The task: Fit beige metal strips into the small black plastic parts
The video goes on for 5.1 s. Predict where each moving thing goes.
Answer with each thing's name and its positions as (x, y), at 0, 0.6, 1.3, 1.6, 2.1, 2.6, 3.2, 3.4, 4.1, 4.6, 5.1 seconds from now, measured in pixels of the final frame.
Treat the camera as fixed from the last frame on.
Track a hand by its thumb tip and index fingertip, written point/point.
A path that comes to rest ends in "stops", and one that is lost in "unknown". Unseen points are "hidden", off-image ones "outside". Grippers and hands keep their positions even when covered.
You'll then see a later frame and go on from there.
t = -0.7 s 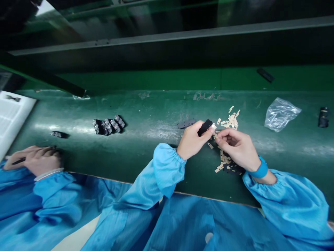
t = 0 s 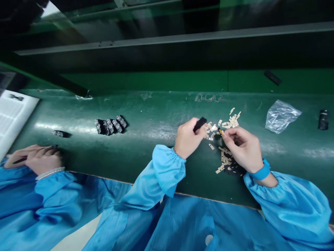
black plastic part: (199, 124) (208, 131) (209, 133) (204, 133) (208, 137) (208, 131) (218, 133) stops
beige metal strip: hidden hidden hidden (227, 124) (217, 138) (218, 131) hidden hidden hidden hidden hidden
left hand: (205, 127)/(203, 130) (216, 136)/(212, 136) (215, 137)/(213, 136) (207, 134)/(208, 134) (209, 138)/(210, 137) (207, 135)/(211, 129) (214, 139)/(220, 134) stops
right hand: (223, 136)/(223, 139) (223, 137)/(222, 136) (228, 134)/(226, 136) (233, 125)/(231, 128) (220, 136)/(219, 140) (222, 134)/(222, 134) (219, 136)/(221, 138) stops

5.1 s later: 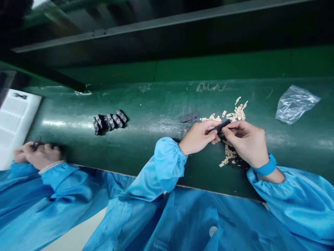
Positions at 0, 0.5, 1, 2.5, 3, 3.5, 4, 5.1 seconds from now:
left hand: (216, 132)/(225, 126) (218, 129)/(221, 123) (220, 125)/(216, 125) (222, 133)/(219, 127) (224, 136)/(222, 129) (225, 137)/(223, 131) (227, 137)/(223, 132) (227, 132)/(222, 126)
right hand: (223, 129)/(225, 130) (223, 132)/(223, 125) (249, 120)/(243, 112) (228, 128)/(228, 126) (230, 130)/(233, 132) (232, 130)/(234, 132) (232, 132)/(235, 134) (232, 126)/(232, 129)

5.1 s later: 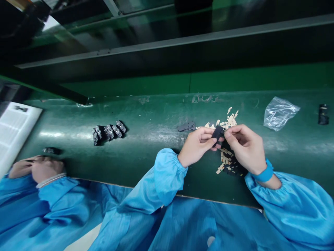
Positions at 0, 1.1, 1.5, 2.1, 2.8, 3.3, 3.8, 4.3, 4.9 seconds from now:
black plastic part: (218, 134) (218, 136) (219, 135) (220, 137) (219, 140) (218, 142) stops
left hand: (221, 139)/(216, 134) (220, 139)/(218, 134) (220, 139)/(218, 133) (220, 140)/(220, 134) (220, 143)/(219, 138) (219, 144)/(220, 140) (217, 143)/(220, 138) (217, 144)/(222, 139) (216, 144)/(222, 140)
right hand: (226, 134)/(226, 136) (230, 131)/(230, 131) (228, 132)/(228, 134) (224, 133)/(229, 137) (225, 138)/(228, 137) (225, 139)/(227, 139) (230, 135)/(233, 134) (230, 135)/(234, 138) (230, 136)/(234, 139)

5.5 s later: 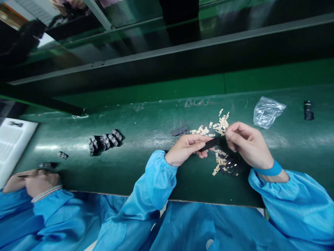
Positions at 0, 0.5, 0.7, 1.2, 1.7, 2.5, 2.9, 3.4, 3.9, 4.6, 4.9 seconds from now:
black plastic part: (210, 144) (211, 148) (211, 147) (212, 147) (214, 140) (212, 141) (211, 136) (212, 136) (213, 138) (223, 110) hidden
left hand: (207, 144)/(213, 140) (209, 147)/(215, 144) (209, 148)/(215, 144) (210, 148)/(217, 143) (210, 142)/(218, 143) (210, 142)/(219, 143) (210, 137)/(214, 143) (208, 139)/(211, 132) (210, 143)/(212, 136) (200, 129)/(202, 129) (193, 130)/(197, 130)
right hand: (226, 133)/(227, 136) (220, 143)/(223, 145) (219, 140)/(220, 144) (222, 136)/(222, 141) (223, 134)/(226, 140) (221, 137)/(219, 134) (220, 135)/(221, 134) (216, 136)/(216, 133) (217, 137)/(216, 135) (230, 110)/(231, 115) (224, 118)/(219, 120)

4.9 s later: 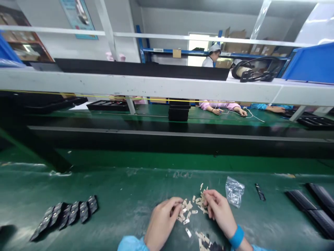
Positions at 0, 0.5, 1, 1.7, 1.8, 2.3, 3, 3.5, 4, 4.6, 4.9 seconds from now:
black plastic part: (166, 204) (165, 203) (184, 202) (189, 206) (189, 206) (192, 213) (189, 217) (188, 211) (190, 217) (184, 211) (187, 215)
beige metal strip with black end: hidden hidden hidden hidden hidden (201, 227) (202, 216) (198, 212) (197, 216) (199, 211) (197, 216)
left hand: (180, 206)/(183, 205) (165, 207)/(165, 204) (185, 205)/(185, 208) (187, 212)/(192, 205) (186, 212)/(192, 205) (192, 218)/(196, 215) (200, 228)/(193, 224) (195, 214)/(193, 213) (196, 217)/(197, 217) (191, 212)/(187, 215) (195, 217)/(195, 214)
right hand: (206, 193)/(203, 195) (206, 195)/(205, 199) (205, 206)/(205, 209) (207, 233)/(208, 232) (208, 233)/(209, 234) (201, 230)/(202, 230) (205, 212)/(206, 214) (199, 212)/(202, 215) (198, 215)/(200, 219) (202, 209)/(205, 216) (199, 216)/(202, 221)

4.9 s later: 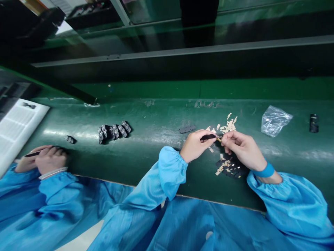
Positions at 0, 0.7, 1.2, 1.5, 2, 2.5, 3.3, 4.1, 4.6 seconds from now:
black plastic part: (208, 137) (211, 141) (207, 138) (207, 137) (213, 144) (213, 135) (217, 137) stops
beige metal strip: hidden hidden hidden (232, 130) (222, 139) (222, 136) hidden hidden hidden
left hand: (216, 139)/(216, 137) (211, 144)/(216, 142) (207, 138)/(212, 136) (207, 138)/(212, 135) (214, 144)/(214, 136) (210, 140)/(216, 137) (214, 143)/(220, 138) stops
right hand: (221, 140)/(223, 143) (220, 142)/(219, 143) (239, 128)/(237, 131) (238, 130)/(234, 131) (221, 141)/(224, 146) (221, 139)/(225, 140) (219, 141)/(222, 141) stops

